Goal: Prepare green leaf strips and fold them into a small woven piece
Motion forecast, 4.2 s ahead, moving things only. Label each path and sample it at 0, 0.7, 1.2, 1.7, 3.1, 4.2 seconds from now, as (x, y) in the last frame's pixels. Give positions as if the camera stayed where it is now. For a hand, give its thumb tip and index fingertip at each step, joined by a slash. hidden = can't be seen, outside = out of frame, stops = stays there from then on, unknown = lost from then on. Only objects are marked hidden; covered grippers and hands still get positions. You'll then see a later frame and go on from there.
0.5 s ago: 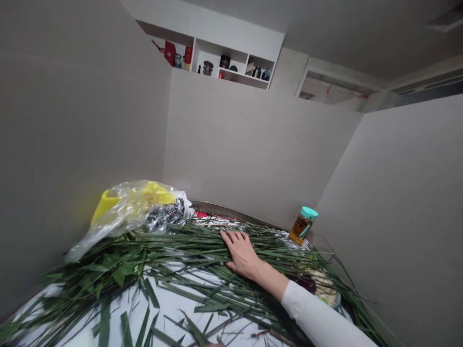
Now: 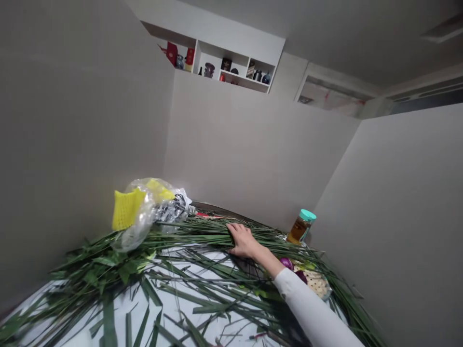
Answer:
small bunch of green leaf strips: hidden hidden hidden hidden (227, 193) (253, 298)
right hand: (227, 242)/(225, 229) (238, 233)/(239, 225) (236, 232)/(237, 224) (229, 245)/(229, 236) (242, 220)/(243, 212) (261, 310)/(259, 308)

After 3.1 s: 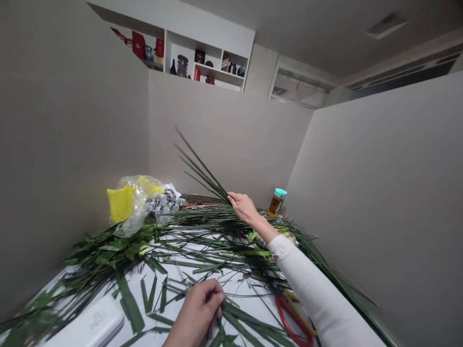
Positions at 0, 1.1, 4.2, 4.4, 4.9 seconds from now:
small bunch of green leaf strips: (211, 181) (231, 242) (229, 281) (223, 274) (224, 277)
single green leaf strip: hidden (248, 234) (238, 272) stops
left hand: (228, 290)/(223, 304) (230, 277)/(225, 290) (234, 291)/(232, 287) (235, 290)/(232, 282) (241, 288)/(235, 283)
right hand: (225, 201)/(226, 195) (235, 244)/(235, 246) (233, 301)/(232, 311) (236, 300)/(240, 314) (236, 298)/(239, 310)

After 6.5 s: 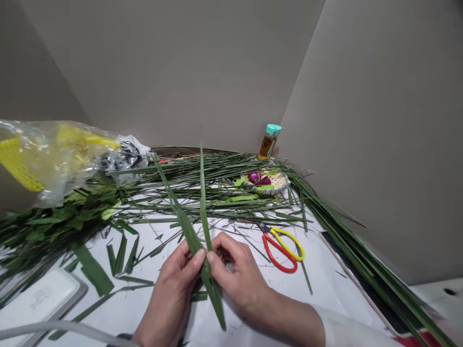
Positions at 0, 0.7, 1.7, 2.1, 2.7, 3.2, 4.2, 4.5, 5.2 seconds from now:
small bunch of green leaf strips: (190, 233) (189, 221) (201, 240) (181, 235) (147, 223) (174, 189) (173, 194) stops
single green leaf strip: (206, 227) (198, 224) (222, 219) (237, 208) (277, 192) (238, 189) (181, 236) (186, 244) (197, 234)
left hand: (213, 248)/(211, 241) (215, 255)/(209, 246) (216, 250)/(214, 247) (205, 242)/(202, 248) (178, 236)/(166, 242) (190, 192)/(182, 197) (187, 225)/(181, 240) (187, 224)/(178, 246) (195, 225)/(193, 229)
right hand: (209, 255)/(214, 266) (206, 271)/(204, 262) (212, 249)/(213, 263) (218, 237)/(218, 254) (257, 205)/(247, 223) (238, 215)/(234, 232) (199, 264)/(209, 285) (201, 262)/(207, 279) (204, 255)/(207, 263)

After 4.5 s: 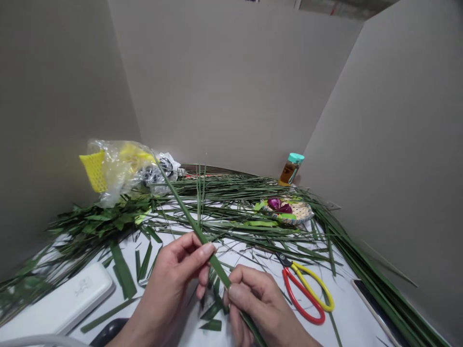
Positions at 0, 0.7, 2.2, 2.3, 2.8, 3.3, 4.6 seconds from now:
single green leaf strip: (213, 260) (221, 253) (225, 258) (226, 257) (226, 259) (231, 265) (222, 258)
left hand: (218, 240)/(206, 260) (221, 243)/(218, 246) (234, 255)/(227, 261) (238, 257)/(229, 261) (236, 257)/(226, 264) (239, 258)/(233, 263) (227, 253)/(224, 256)
right hand: (226, 281)/(227, 303) (226, 275)/(228, 285) (226, 269)/(224, 297) (230, 266)/(225, 295) (234, 260)/(219, 294) (236, 261)/(221, 291) (231, 270)/(225, 293)

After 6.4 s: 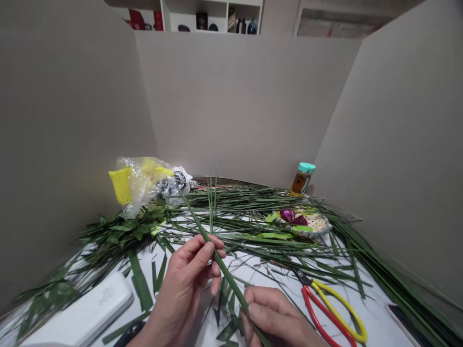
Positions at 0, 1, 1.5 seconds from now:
single green leaf strip: (221, 263) (231, 261) (233, 253)
left hand: (221, 239)/(222, 245) (251, 268)/(240, 272) unknown
right hand: (247, 303)/(247, 326) (240, 305)/(241, 333) (252, 282)/(249, 318)

